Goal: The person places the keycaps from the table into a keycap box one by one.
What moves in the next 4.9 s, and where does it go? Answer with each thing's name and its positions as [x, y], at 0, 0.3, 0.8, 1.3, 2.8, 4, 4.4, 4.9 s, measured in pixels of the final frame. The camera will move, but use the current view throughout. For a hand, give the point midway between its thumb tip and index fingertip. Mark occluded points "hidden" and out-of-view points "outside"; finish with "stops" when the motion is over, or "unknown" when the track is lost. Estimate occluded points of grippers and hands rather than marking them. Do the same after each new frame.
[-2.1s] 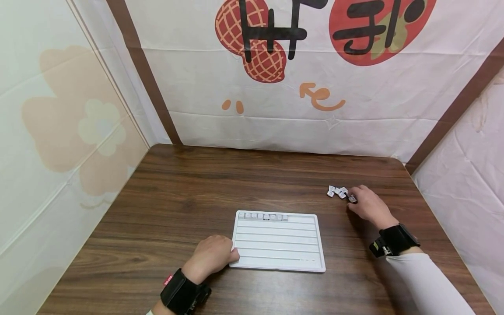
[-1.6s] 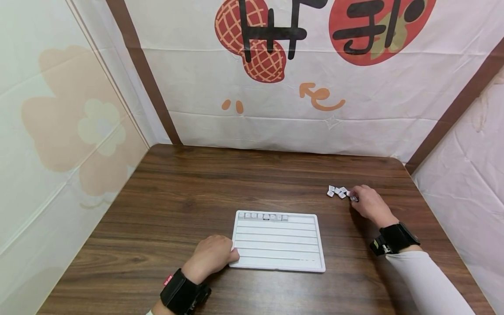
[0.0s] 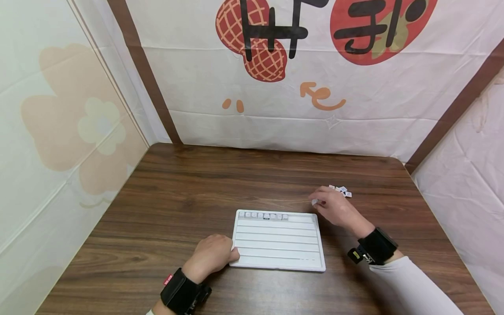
small white keycap: [314, 202] [306, 207] [293, 216] stops
right hand: [302, 203] [294, 208] [284, 215] [281, 218] [299, 209] [335, 195] stops

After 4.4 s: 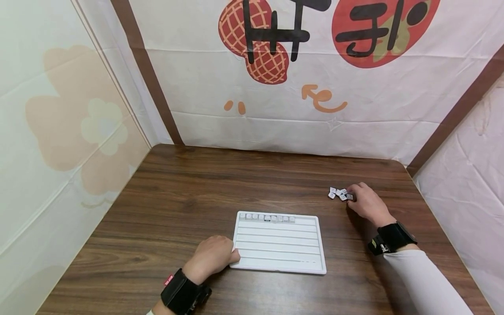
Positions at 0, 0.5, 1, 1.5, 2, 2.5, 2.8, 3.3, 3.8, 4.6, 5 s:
small white keycap: [350, 197] [350, 196] [352, 197] [345, 192] [324, 194] [307, 208] [302, 213] [298, 218] stops
right hand: [338, 197] [337, 196] [338, 196] [332, 193] [313, 194] [296, 207] [292, 213] [289, 218] stops

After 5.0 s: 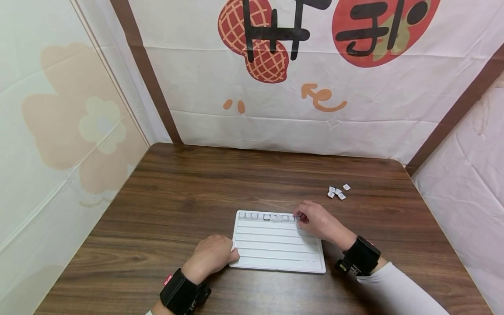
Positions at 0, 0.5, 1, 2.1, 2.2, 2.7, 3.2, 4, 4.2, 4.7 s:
small white keycap: [346, 187] [346, 187] [346, 187] [346, 187] [347, 187] [347, 187] [344, 185] [326, 193] [321, 198] [311, 212]
right hand: [287, 219] [295, 210] [320, 198] [334, 187] [333, 187] [334, 188] [332, 186] [314, 195] [308, 200] [299, 214]

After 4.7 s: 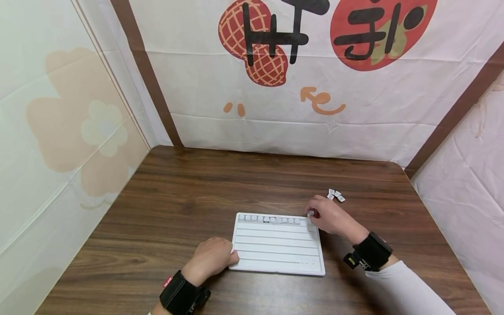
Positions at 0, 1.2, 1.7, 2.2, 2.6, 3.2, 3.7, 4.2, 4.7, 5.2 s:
small white keycap: [310, 214] [304, 220] stops
right hand: [298, 216] [292, 222] [291, 222] [291, 222] [296, 217] [317, 203] [328, 199] [328, 197] [328, 197] [318, 201]

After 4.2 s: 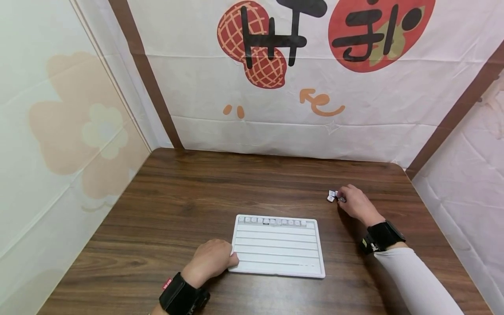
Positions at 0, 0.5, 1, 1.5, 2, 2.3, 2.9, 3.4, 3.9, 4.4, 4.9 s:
small white keycap: [343, 199] [342, 198] [332, 201] [326, 205] [316, 214] [312, 219] [309, 222] stops
right hand: [328, 199] [328, 198] [318, 203] [315, 207] [304, 215] [302, 219] [299, 223] stops

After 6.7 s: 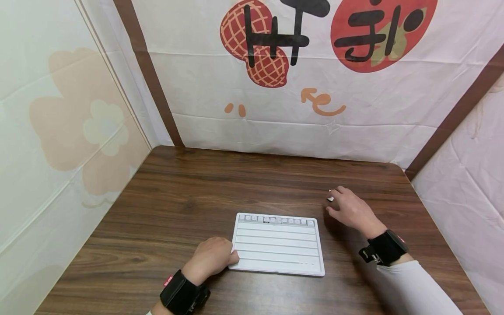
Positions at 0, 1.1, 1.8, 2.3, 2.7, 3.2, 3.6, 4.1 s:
small white keycap: hidden [337, 194] [328, 190] [303, 198] [273, 207] [243, 223] hidden hidden
right hand: [317, 203] [326, 195] [317, 192] [292, 200] [261, 209] [232, 224] stops

